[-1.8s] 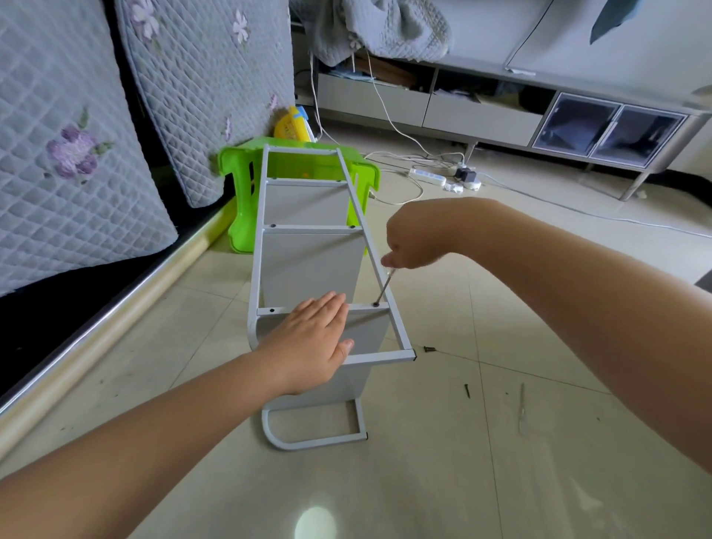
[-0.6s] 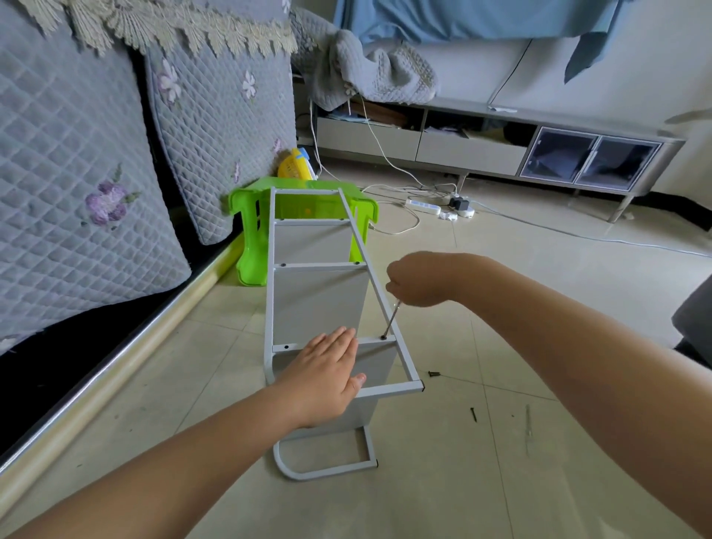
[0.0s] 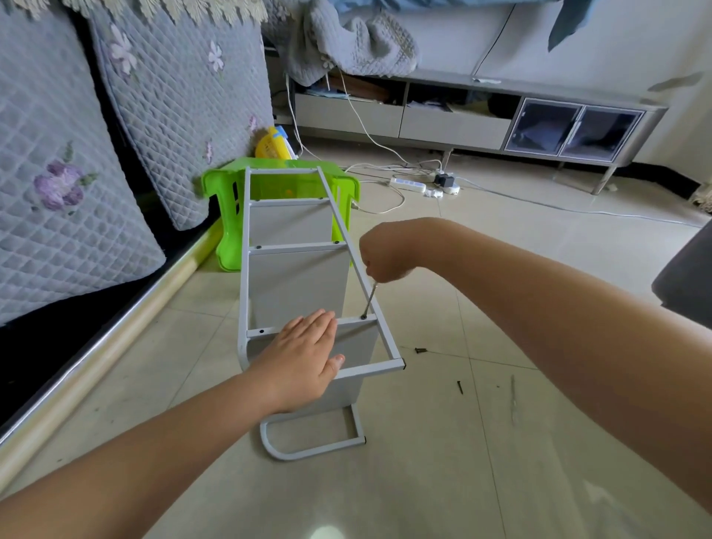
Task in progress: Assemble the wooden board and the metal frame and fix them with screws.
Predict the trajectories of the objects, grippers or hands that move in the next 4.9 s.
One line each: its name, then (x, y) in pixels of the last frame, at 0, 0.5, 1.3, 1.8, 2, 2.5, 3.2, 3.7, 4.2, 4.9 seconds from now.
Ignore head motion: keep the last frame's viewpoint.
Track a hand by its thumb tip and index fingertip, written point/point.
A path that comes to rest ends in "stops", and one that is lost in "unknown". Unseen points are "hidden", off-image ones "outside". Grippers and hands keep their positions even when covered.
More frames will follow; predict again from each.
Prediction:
clear-handled screwdriver: (373, 291) (373, 290) (387, 293) (459, 372) (438, 392) (421, 408) stops
black screw: (459, 387) (459, 387) (459, 387) (459, 387) (459, 387) (442, 373) (416, 353) (338, 274) (315, 295) (286, 300)
left hand: (340, 357)/(339, 306) (344, 345)/(336, 306) (348, 349)/(338, 309) (403, 293)/(383, 261) (399, 293)/(377, 263) (390, 292)/(374, 262) (395, 288)/(377, 263) (277, 333)/(275, 323) (258, 317)/(257, 321) (261, 327)/(251, 284)
right hand: (374, 263)/(388, 275) (374, 262)/(396, 273) (398, 266)/(407, 284) (467, 394)/(466, 387) (451, 411)/(446, 404) (457, 375)/(455, 371) (422, 341)/(416, 348) (345, 272)/(338, 275) (321, 297)/(315, 298) (293, 294)/(284, 298)

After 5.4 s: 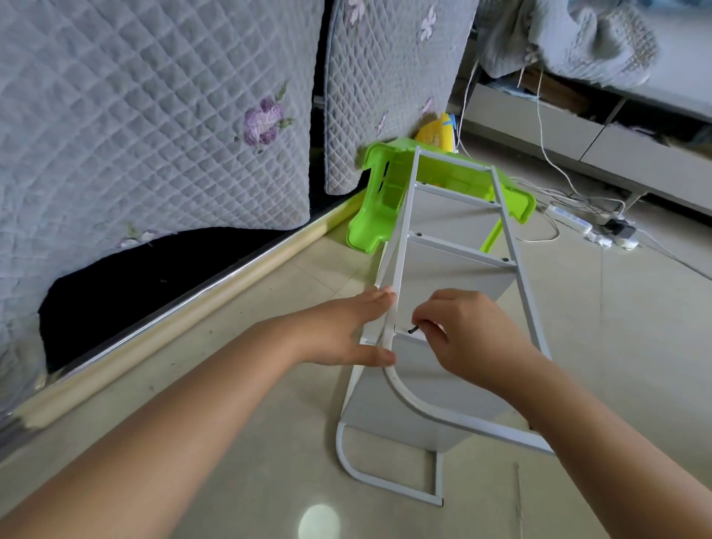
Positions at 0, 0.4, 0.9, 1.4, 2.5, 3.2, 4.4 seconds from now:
clear-handled screwdriver: (518, 502) (518, 502) (518, 502) (518, 502) (520, 511) (592, 374) (483, 314)
black screw: (414, 329) (406, 330) (396, 331) (413, 329) (411, 335) stops
left hand: (397, 353)/(399, 284) (397, 356)/(396, 283) (398, 356)/(395, 282) (398, 358)/(397, 283) (553, 405)/(546, 340) (518, 379)/(516, 315) (405, 342)/(405, 289)
right hand: (421, 307)/(404, 308) (415, 319)/(399, 322) (401, 331)/(428, 341) (425, 337)/(409, 334) (526, 497)/(526, 491) (605, 384)/(599, 379) (505, 300)/(492, 288)

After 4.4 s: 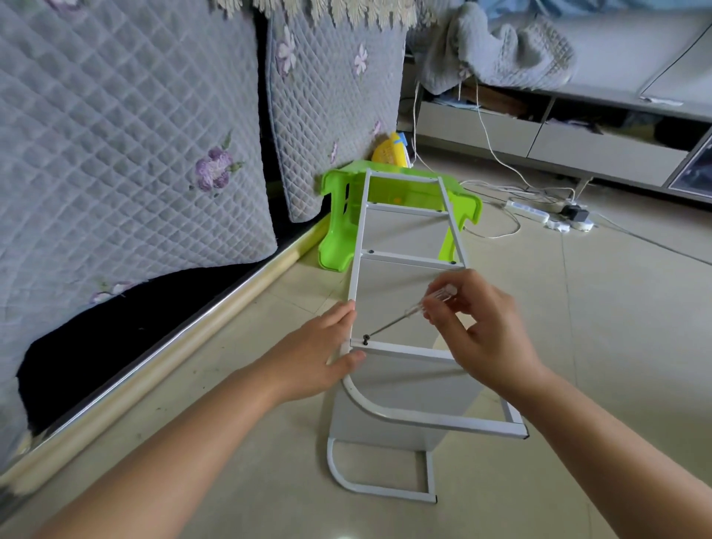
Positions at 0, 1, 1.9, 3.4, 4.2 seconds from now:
clear-handled screwdriver: (414, 310) (386, 305) (374, 299) (369, 314) (374, 316)
left hand: (364, 347)/(360, 300) (353, 347)/(355, 302) (355, 345)/(355, 298) (348, 352)/(352, 298) (344, 357)/(351, 298)
right hand: (425, 295)/(419, 287) (380, 284)/(393, 286) (376, 271)/(374, 262) (349, 277)/(381, 272) (368, 285)/(379, 277)

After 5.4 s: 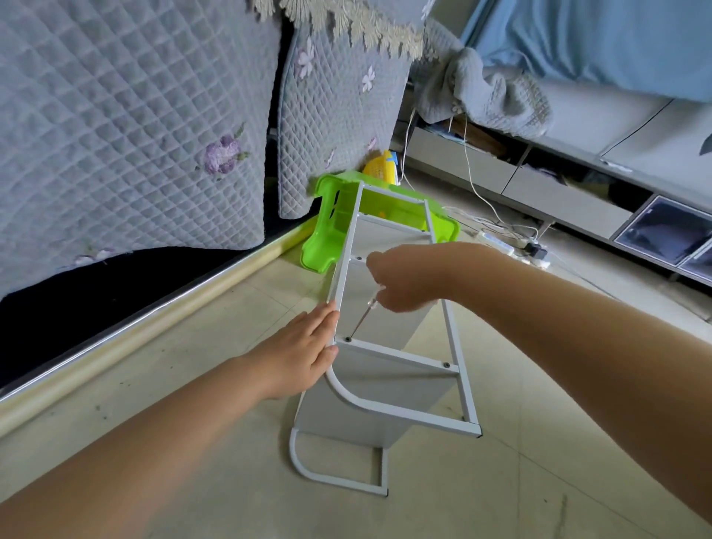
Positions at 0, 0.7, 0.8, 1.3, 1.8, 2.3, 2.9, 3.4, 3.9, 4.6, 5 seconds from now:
clear-handled screwdriver: (372, 303) (360, 306) (362, 298) (357, 309) (373, 316) (377, 308) (376, 315) (367, 309) (361, 315) (366, 318) (368, 315)
right hand: (376, 279)/(378, 277) (365, 279)/(366, 282) (374, 272)/(361, 272) (352, 270)/(357, 280) (381, 282)/(399, 305) (381, 277)/(378, 278) (382, 294)/(377, 284) (363, 267)/(373, 282) (355, 277)/(378, 288) (353, 277)/(373, 280) (374, 292)/(374, 296)

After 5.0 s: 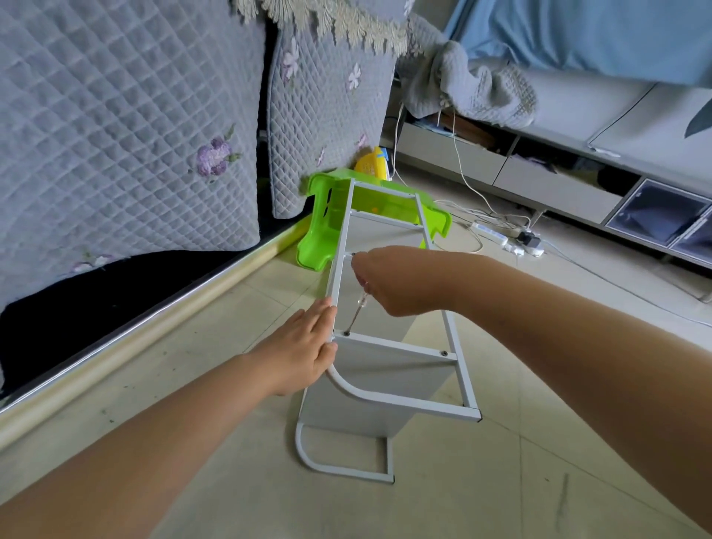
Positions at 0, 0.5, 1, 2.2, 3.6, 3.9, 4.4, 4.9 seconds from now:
white metal shelf frame with boards: (384, 320) (384, 320) (384, 320) (384, 320) (352, 321) (369, 325) (361, 350) (366, 350)
clear-handled screwdriver: (363, 300) (362, 311) (369, 301) (462, 453) (471, 472) stops
left hand: (337, 339)/(335, 295) (335, 340)/(334, 295) (334, 336)/(331, 296) (459, 334)/(461, 304) (372, 319)/(351, 312) (339, 330)/(327, 332) (303, 381)/(291, 387) (453, 411)/(441, 392)
right hand: (369, 281)/(369, 285) (359, 281)/(370, 277) (374, 266)/(392, 287) (477, 461)/(474, 467) (392, 450)/(393, 442) (472, 402)/(463, 399) (468, 407)/(462, 399) (492, 450)/(486, 437)

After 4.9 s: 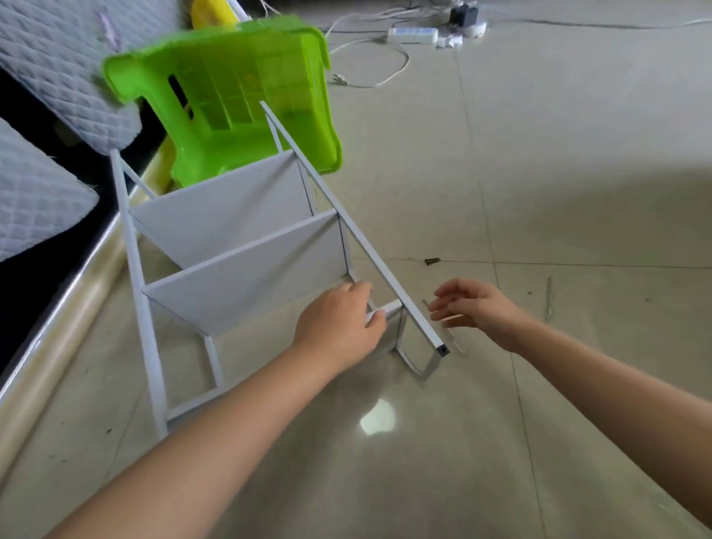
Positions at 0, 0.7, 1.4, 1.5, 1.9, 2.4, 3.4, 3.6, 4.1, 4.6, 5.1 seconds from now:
white metal shelf frame with boards: (254, 278) (245, 274) (246, 255) (251, 250) (269, 241) (253, 230) stops
black screw: (432, 261) (432, 261) (432, 261) (432, 261) (432, 261) (432, 261) (432, 261) (432, 261) (430, 260) (427, 258) (367, 183)
left hand: (379, 297)/(366, 277) (377, 302)/(387, 301) (309, 230)/(314, 215) (298, 229)/(295, 213) (214, 316)/(203, 310) (208, 264)/(230, 254) (356, 195)/(346, 166) (387, 166)/(368, 144) (366, 177)/(361, 148) (369, 172)/(362, 144) (307, 260)/(300, 240)
right hand: (449, 306)/(436, 299) (392, 341)/(397, 345) (389, 210)/(396, 207) (390, 191)/(391, 186) (331, 247)/(328, 239) (328, 248)/(329, 235) (438, 214)/(427, 223) (458, 249)/(454, 256) (431, 262)/(427, 262) (439, 266)/(431, 266) (370, 176)/(372, 178)

